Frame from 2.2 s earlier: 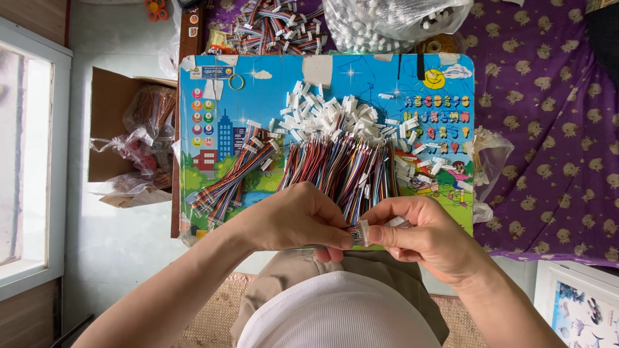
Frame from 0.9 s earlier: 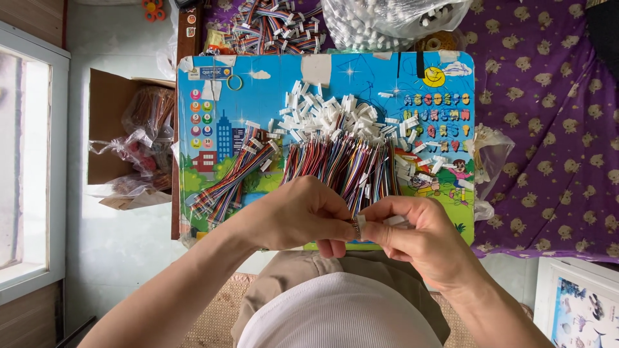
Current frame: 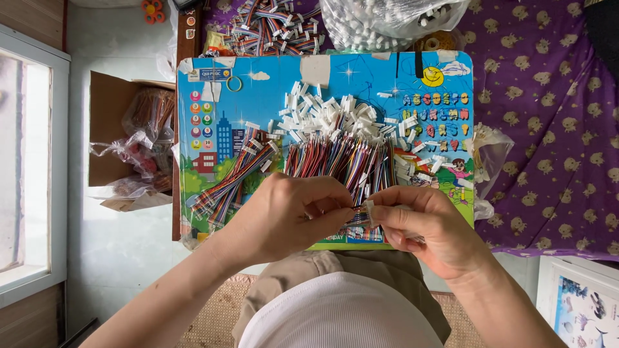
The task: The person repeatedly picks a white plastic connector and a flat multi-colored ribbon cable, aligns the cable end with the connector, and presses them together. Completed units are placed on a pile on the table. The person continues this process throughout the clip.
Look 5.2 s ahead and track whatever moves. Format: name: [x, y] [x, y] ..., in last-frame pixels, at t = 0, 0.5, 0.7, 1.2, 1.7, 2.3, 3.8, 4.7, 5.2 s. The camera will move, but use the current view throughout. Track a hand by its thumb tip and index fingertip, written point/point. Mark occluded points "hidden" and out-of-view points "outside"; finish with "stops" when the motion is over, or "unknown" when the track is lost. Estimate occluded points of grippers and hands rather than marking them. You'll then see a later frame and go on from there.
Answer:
multi-colored ribbon cable: [334, 221] [354, 218] [358, 218] [359, 217] [334, 222] [329, 233] [288, 217] stops
handful of white plastic connectors: [406, 222] [410, 233] [412, 235] [412, 236] [411, 237] [401, 214] [393, 210] stops
left hand: [348, 213]/[351, 208] [348, 207]/[334, 217] [349, 206]/[335, 217] [348, 207]/[337, 218] [348, 206]/[337, 213] [351, 214]/[334, 225] [348, 211]/[317, 229] [350, 217]/[316, 229] [348, 209]/[341, 212]
right hand: [375, 214]/[367, 209] [374, 212]/[367, 208] [374, 212]/[365, 208] [374, 214]/[365, 210] [372, 217]/[365, 213] [375, 223]/[366, 216] [360, 217]/[361, 215] [363, 214]/[360, 206] [367, 210]/[364, 204]

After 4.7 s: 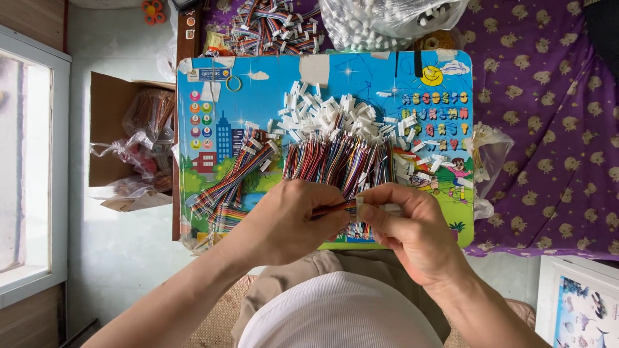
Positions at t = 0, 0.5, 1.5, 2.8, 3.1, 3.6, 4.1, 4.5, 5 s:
multi-colored ribbon cable: [288, 214] [289, 213] [290, 206] [231, 153] [222, 162] stops
white plastic connector: [360, 208] [362, 205] [364, 203] [245, 130] stops
multi-colored ribbon cable: hidden hidden hidden hidden hidden [319, 187] [332, 186] [330, 195] [314, 178]
handful of white plastic connectors: [392, 208] [395, 208] [396, 228] [403, 208] [395, 213] [359, 249] [391, 255] [392, 272] [386, 244]
left hand: [349, 215]/[315, 227] [347, 207]/[340, 210] [349, 211]/[345, 214] [249, 158]/[245, 143] [300, 217]/[285, 217] [311, 218]/[309, 228] [323, 212]/[346, 222] [330, 264]/[374, 237] [340, 202]/[345, 209]
right hand: [363, 212]/[359, 204] [366, 208]/[363, 202] [365, 205]/[361, 202] [397, 176]/[380, 176] [384, 193]/[368, 179] [332, 225]/[351, 250] [363, 240]/[381, 253] [357, 253]/[360, 264] [351, 241]/[363, 264]

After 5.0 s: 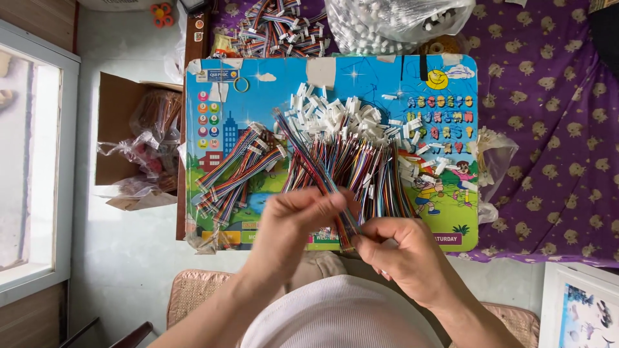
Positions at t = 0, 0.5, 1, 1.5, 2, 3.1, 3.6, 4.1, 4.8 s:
multi-colored ribbon cable: [318, 178] [319, 187] [348, 240] [349, 242] [348, 241] [346, 205] [355, 210] [357, 212] [356, 224]
white plastic connector: hidden hidden hidden hidden hidden [373, 190] [370, 204] [371, 209] [373, 222]
handful of white plastic connectors: [389, 245] [394, 262] [410, 228] [416, 228] [417, 234] [404, 230] [397, 216] [393, 231] [403, 236]
left hand: [344, 201]/[349, 208] [293, 136]/[310, 138] [381, 204]/[379, 217] [384, 207]/[381, 224] [375, 205]/[382, 215] [363, 201]/[371, 206] [360, 214]/[366, 216] [363, 220]/[369, 222] [359, 229]/[363, 232]
right hand: [354, 241]/[366, 264] [358, 248]/[381, 269] [373, 182]/[359, 180] [384, 189]/[372, 186] [386, 188]/[362, 182] [385, 178]/[372, 187] [378, 200]/[367, 184] [373, 215]/[364, 201] [372, 223]/[358, 209]

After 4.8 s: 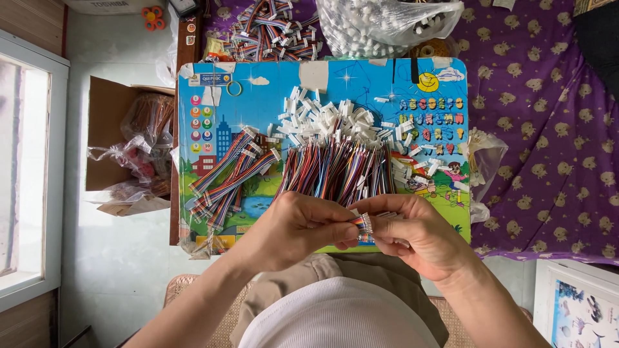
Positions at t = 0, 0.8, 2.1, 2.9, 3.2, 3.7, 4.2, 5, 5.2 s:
multi-colored ribbon cable: [350, 226] [306, 245] [345, 213] [341, 213] [308, 226] [301, 235] [312, 236] [350, 218] [348, 220]
white plastic connector: [367, 224] [366, 224] [358, 212] [351, 213] [352, 217] [360, 217] [365, 219] [357, 216] [358, 217]
handful of white plastic connectors: [397, 238] [406, 230] [398, 212] [388, 218] [390, 215] [395, 213] [400, 214] [392, 216] [394, 217]
left hand: [352, 232]/[356, 234] [355, 237]/[356, 241] [349, 224]/[350, 225] [344, 221]/[342, 236] [337, 209]/[340, 223] [335, 207]/[339, 216] [348, 209]/[348, 223] [352, 218]/[348, 239] [347, 224]/[346, 245]
right hand: [365, 225]/[352, 211] [375, 226]/[364, 210] [362, 217]/[356, 207] [352, 222]/[349, 214] [356, 220]/[350, 211] [366, 219]/[358, 210] [371, 223]/[363, 213] [361, 221]/[357, 212] [363, 225]/[358, 216]

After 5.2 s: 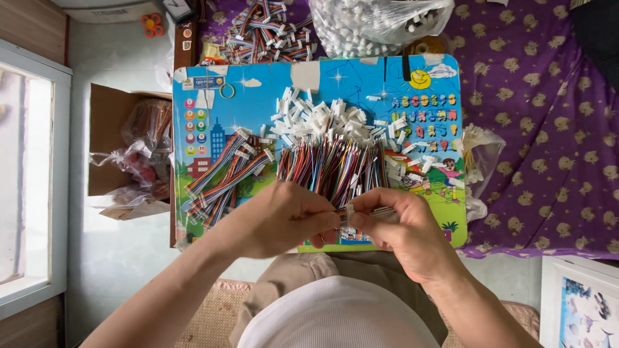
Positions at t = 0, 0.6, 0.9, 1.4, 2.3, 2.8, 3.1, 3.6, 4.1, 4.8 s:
multi-colored ribbon cable: [337, 217] [311, 218] [280, 222] [278, 205] [265, 212] [217, 170] [210, 168] stops
white plastic connector: [349, 214] [349, 216] [346, 210] [356, 198] [348, 204] [250, 146] stops
multi-colored ribbon cable: hidden hidden hidden hidden hidden hidden hidden [312, 188] [326, 154] [312, 171]
handful of white plastic connectors: [384, 213] [384, 214] [382, 210] [390, 203] [382, 206] [392, 210] [386, 211] [355, 225] [364, 224] [379, 223]
left hand: [334, 220]/[335, 241] [329, 226]/[321, 241] [331, 215]/[318, 228] [335, 208]/[332, 207] [344, 212]/[334, 218] [250, 154]/[244, 155] [318, 218]/[306, 212] [302, 206]/[293, 213] [346, 212]/[359, 214] [292, 118]/[305, 123]
right hand: [353, 221]/[349, 212] [353, 222]/[349, 211] [350, 216]/[347, 205] [362, 204]/[356, 194] [355, 209]/[349, 201] [375, 175]/[362, 175] [369, 179]/[354, 181] [336, 203]/[329, 210] [348, 218]/[341, 219] [345, 228]/[347, 238]

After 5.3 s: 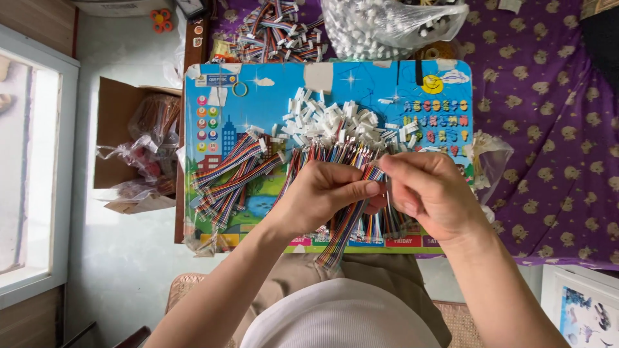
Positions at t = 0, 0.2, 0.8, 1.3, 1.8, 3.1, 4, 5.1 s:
multi-colored ribbon cable: [350, 215] [348, 215] [330, 217] [347, 199] [356, 208] [348, 214] [349, 222] [343, 211]
white plastic connector: hidden hidden hidden [367, 190] [370, 207] [365, 212] [362, 221] [354, 208]
handful of white plastic connectors: hidden hidden hidden [392, 207] [396, 227] hidden [400, 214] [392, 212]
left hand: [387, 188]/[372, 215] [385, 193]/[361, 218] [373, 182]/[374, 193] [357, 199]/[362, 204] [364, 217]/[368, 221] [353, 223]/[354, 225] [352, 232]/[351, 232] [344, 212]/[344, 226]
right hand: [389, 162]/[376, 172] [382, 160]/[371, 173] [374, 157]/[365, 174] [381, 187]/[366, 176] [370, 206]/[360, 206] [377, 217]/[364, 202] [367, 224]/[358, 214] [357, 216]/[353, 206]

